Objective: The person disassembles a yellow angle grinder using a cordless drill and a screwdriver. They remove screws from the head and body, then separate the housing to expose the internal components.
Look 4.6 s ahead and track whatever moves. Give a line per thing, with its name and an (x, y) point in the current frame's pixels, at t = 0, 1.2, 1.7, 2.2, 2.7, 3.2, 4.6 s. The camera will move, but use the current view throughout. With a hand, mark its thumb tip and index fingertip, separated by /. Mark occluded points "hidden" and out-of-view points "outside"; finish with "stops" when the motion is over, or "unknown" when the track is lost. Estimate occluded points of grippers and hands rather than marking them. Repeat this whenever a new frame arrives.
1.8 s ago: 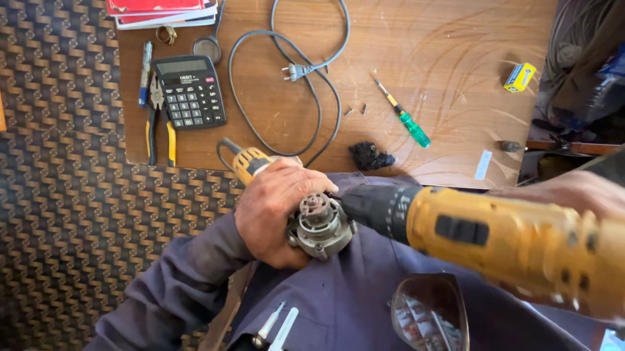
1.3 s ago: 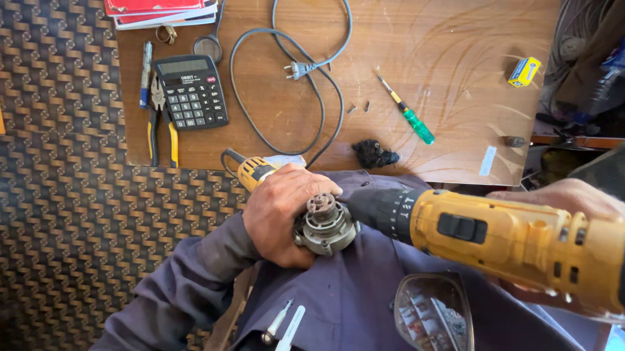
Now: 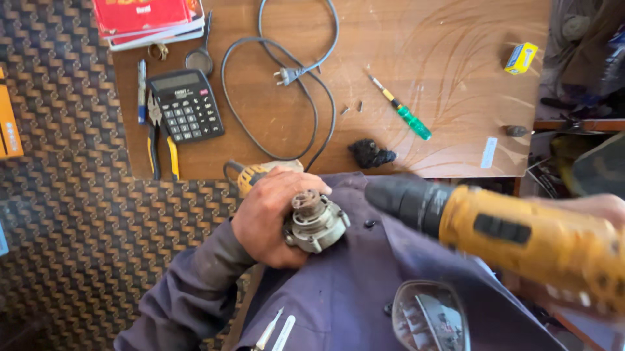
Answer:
yellow angle grinder: (298, 210) (302, 202) (298, 203) (316, 168) (342, 167) (345, 167) (297, 157)
yellow cordless drill: (522, 239) (423, 47) stops
left hand: (305, 246)/(322, 191) (311, 234)/(302, 131) (310, 239)/(308, 151) (342, 195)/(326, 141) (349, 204)/(327, 125) (358, 203)/(329, 168) (299, 110)/(322, 126)
right hand: (484, 253)/(473, 203) (342, 191)/(321, 179) (353, 148)/(351, 141) (361, 142)/(341, 125) (351, 175)/(348, 141) (366, 170)/(364, 140) (322, 138)/(311, 118)

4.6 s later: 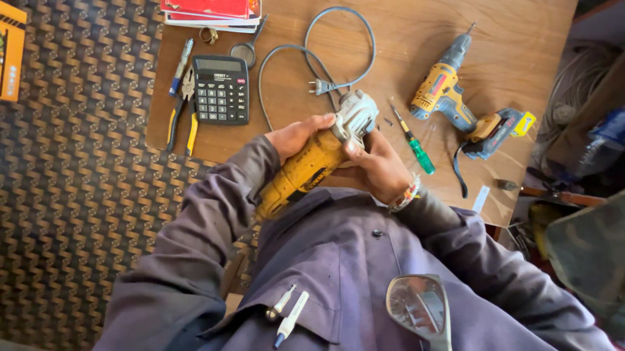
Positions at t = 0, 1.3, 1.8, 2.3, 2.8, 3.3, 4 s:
yellow angle grinder: (317, 158) (306, 122) (291, 122) stops
green-handled screwdriver: (412, 141) (412, 139) (361, 166) (379, 194) (255, 189) (236, 177) (239, 174)
small black plastic cover: hidden (278, 147) (267, 140) stops
left hand: (329, 118)/(342, 138) (309, 121)/(306, 105) (312, 186)/(321, 162) (185, 136)/(192, 139) (187, 122)/(205, 135) (174, 110)/(189, 128) (174, 102)/(192, 124)
right hand: (351, 143)/(340, 125) (407, 151)/(421, 141) (378, 188)/(383, 173) (379, 205)/(380, 195) (272, 199)/(267, 176) (254, 189)/(253, 171) (251, 189)/(254, 168)

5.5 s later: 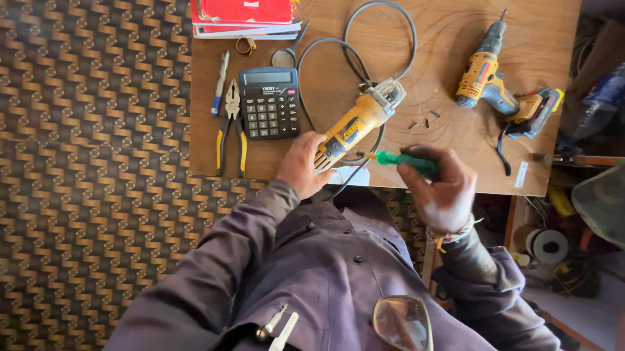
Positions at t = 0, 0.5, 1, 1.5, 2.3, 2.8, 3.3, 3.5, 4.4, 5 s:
green-handled screwdriver: (388, 158) (356, 166) (329, 165) (341, 171) (346, 165) (328, 159) (327, 164) (330, 161) (342, 160) (335, 158)
left hand: (333, 169)/(322, 135) (332, 169)/(323, 135) (331, 164)/(324, 144) (329, 156)/(326, 147) (331, 158)/(327, 144) (333, 158)/(325, 142) (331, 158)/(331, 149) (331, 159)/(329, 152) (336, 159)/(337, 152) (331, 164)/(334, 154)
right hand: (400, 166)/(412, 151) (363, 179)/(368, 168) (344, 177)/(336, 170) (328, 171)/(334, 170) (326, 175)/(337, 166) (326, 173)/(334, 160) (337, 176)/(325, 158) (326, 177)/(329, 146) (344, 175)/(361, 162) (327, 169)/(332, 148)

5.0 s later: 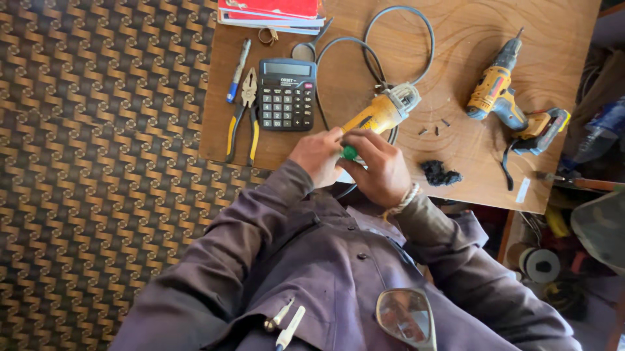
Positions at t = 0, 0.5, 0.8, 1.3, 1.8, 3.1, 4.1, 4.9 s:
green-handled screwdriver: (349, 152) (369, 143) (365, 144) (360, 135) (353, 146) (349, 147) (352, 143) (350, 140)
left hand: (340, 160)/(344, 150) (338, 147)/(348, 141) (338, 147)/(345, 143) (339, 148)/(343, 141) (339, 148)/(344, 143) (355, 157)/(351, 130) (355, 160)/(349, 136) (356, 150)/(350, 132)
right hand: (339, 162)/(346, 141) (371, 146)/(384, 129) (354, 147)/(383, 132) (338, 142)/(373, 126) (335, 156)/(362, 135) (349, 160)/(348, 137) (353, 151)/(360, 141) (358, 148)/(363, 135)

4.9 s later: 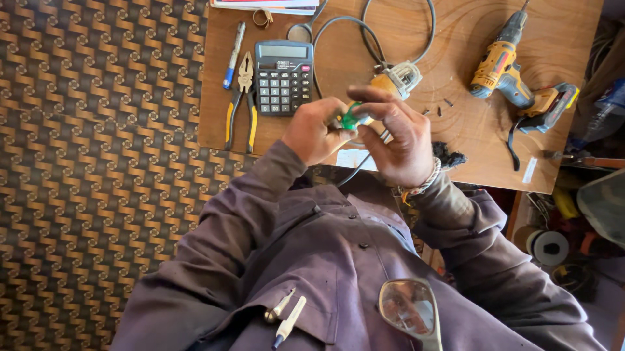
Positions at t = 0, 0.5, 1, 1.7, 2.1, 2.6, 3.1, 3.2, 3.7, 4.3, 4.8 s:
yellow angle grinder: (377, 92) (367, 104) (363, 109) (370, 105) (369, 104) (370, 104) (368, 105) stops
green-handled screwdriver: (349, 120) (359, 120) (418, 133) (412, 134) (405, 117) (404, 121) (394, 137) (393, 143) (381, 173) (388, 161) (373, 156)
small black plastic cover: hidden hidden (342, 127) (342, 129) (342, 127) (343, 127) (339, 123) (337, 121) (340, 126) (340, 130) (331, 115)
left hand: (355, 132)/(349, 113) (344, 139)/(344, 132) (347, 92)/(347, 84) (351, 138)/(344, 117) (352, 133)/(343, 113) (352, 133)/(345, 111) (350, 126)/(341, 117) (347, 120)/(339, 115) (344, 114)/(335, 112) (346, 118)/(332, 105) (345, 116)/(336, 108)
right hand: (356, 127)/(360, 112) (370, 122)/(378, 115) (449, 137)/(463, 124) (442, 134)/(454, 131) (411, 116)/(424, 109) (415, 118)/(422, 116) (405, 133)/(408, 134) (403, 140)/(404, 141) (395, 174)/(394, 175) (396, 165)/(398, 164) (383, 159)/(383, 158)

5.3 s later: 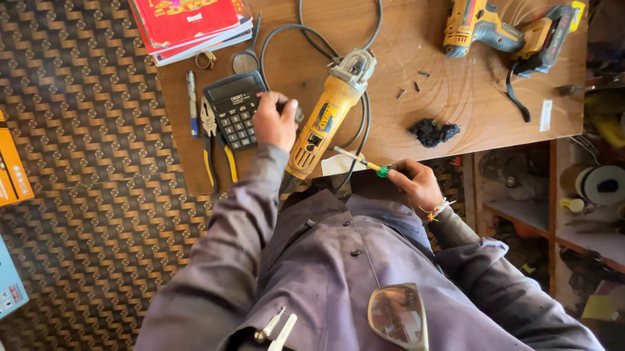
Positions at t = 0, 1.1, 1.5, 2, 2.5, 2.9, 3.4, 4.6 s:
yellow angle grinder: (329, 112) (335, 121) (344, 125) (346, 122) (342, 120) (342, 119) (348, 117) (348, 122)
green-handled screwdriver: (382, 171) (393, 170) (382, 174) (373, 167) (337, 145) (331, 149) (311, 166) (319, 177)
small black plastic cover: (293, 112) (287, 90) stops
left hand: (296, 103)/(288, 105) (314, 164)/(292, 139) (318, 163)/(301, 130) (321, 158)/(307, 130) (322, 158)/(308, 133) (322, 158)/(308, 132) (324, 155)/(309, 125) (318, 154)/(313, 128)
right hand: (389, 173)/(388, 173) (388, 181)/(391, 181) (386, 188)/(390, 175) (378, 174)/(384, 152) (348, 145)/(356, 123) (339, 150)/(345, 129) (308, 167)/(310, 155) (307, 175)/(313, 170)

